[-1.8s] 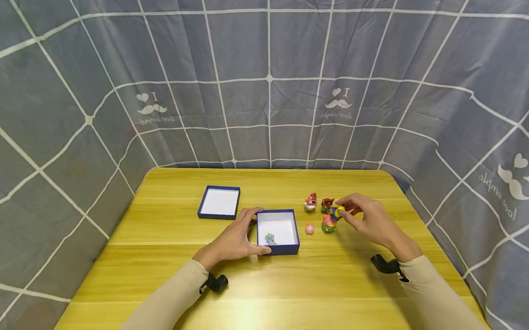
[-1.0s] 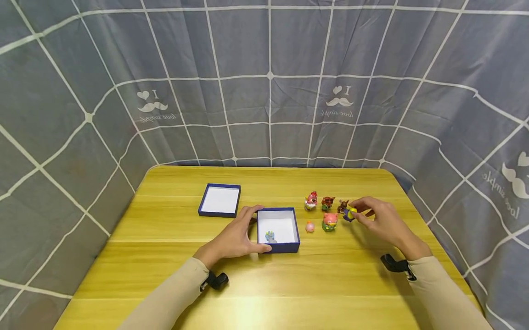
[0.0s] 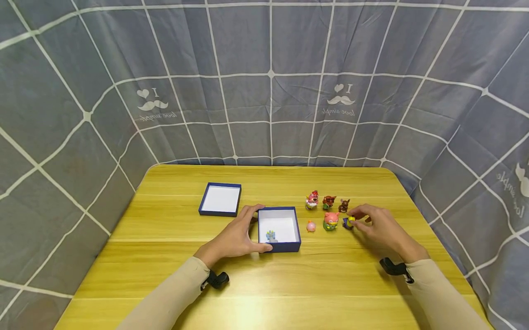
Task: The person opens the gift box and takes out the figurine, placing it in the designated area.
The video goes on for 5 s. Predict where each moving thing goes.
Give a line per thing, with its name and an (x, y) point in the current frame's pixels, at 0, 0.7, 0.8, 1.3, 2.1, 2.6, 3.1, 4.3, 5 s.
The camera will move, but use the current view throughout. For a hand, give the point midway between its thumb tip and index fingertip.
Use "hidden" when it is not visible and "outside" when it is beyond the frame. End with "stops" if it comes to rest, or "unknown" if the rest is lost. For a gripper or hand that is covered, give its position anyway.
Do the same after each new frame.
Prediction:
right hand: (347, 220) (348, 223) (348, 223) (347, 222) (348, 221) (334, 214) (293, 222) (268, 246) (269, 235)

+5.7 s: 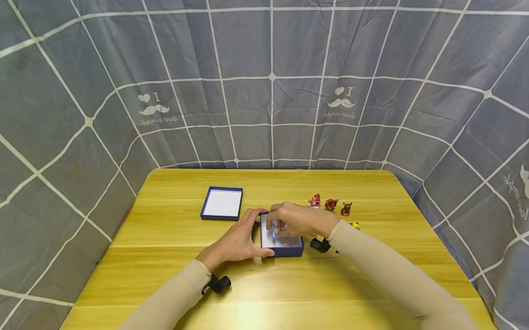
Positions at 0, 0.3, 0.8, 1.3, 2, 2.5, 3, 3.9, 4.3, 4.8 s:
light blue figurine: (276, 228) (277, 225) (281, 224) (286, 226) (298, 231) (311, 235) (317, 244) (317, 254) stops
right hand: (270, 235) (269, 226) (276, 227) (280, 227) (293, 230) (307, 234) (314, 245) (314, 256) stops

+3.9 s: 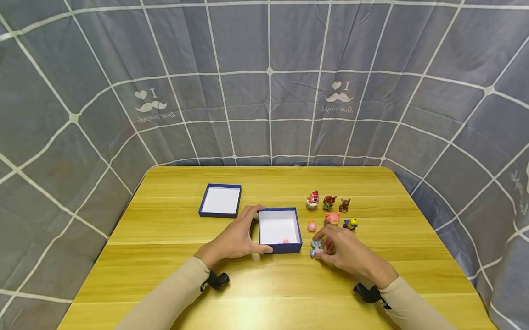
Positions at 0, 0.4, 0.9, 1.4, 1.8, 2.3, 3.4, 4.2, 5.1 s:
right hand: (313, 250) (313, 252) (312, 253) (312, 253) (314, 248) (301, 227) (275, 242) stops

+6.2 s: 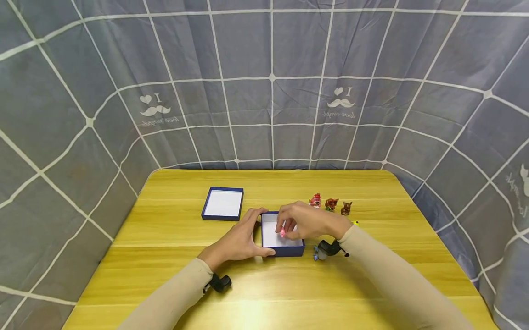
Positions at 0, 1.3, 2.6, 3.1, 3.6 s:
small pink figurine: (283, 234) (303, 231) (330, 242) (337, 244) (337, 247)
right hand: (278, 236) (297, 233) (325, 244) (332, 247) (331, 249)

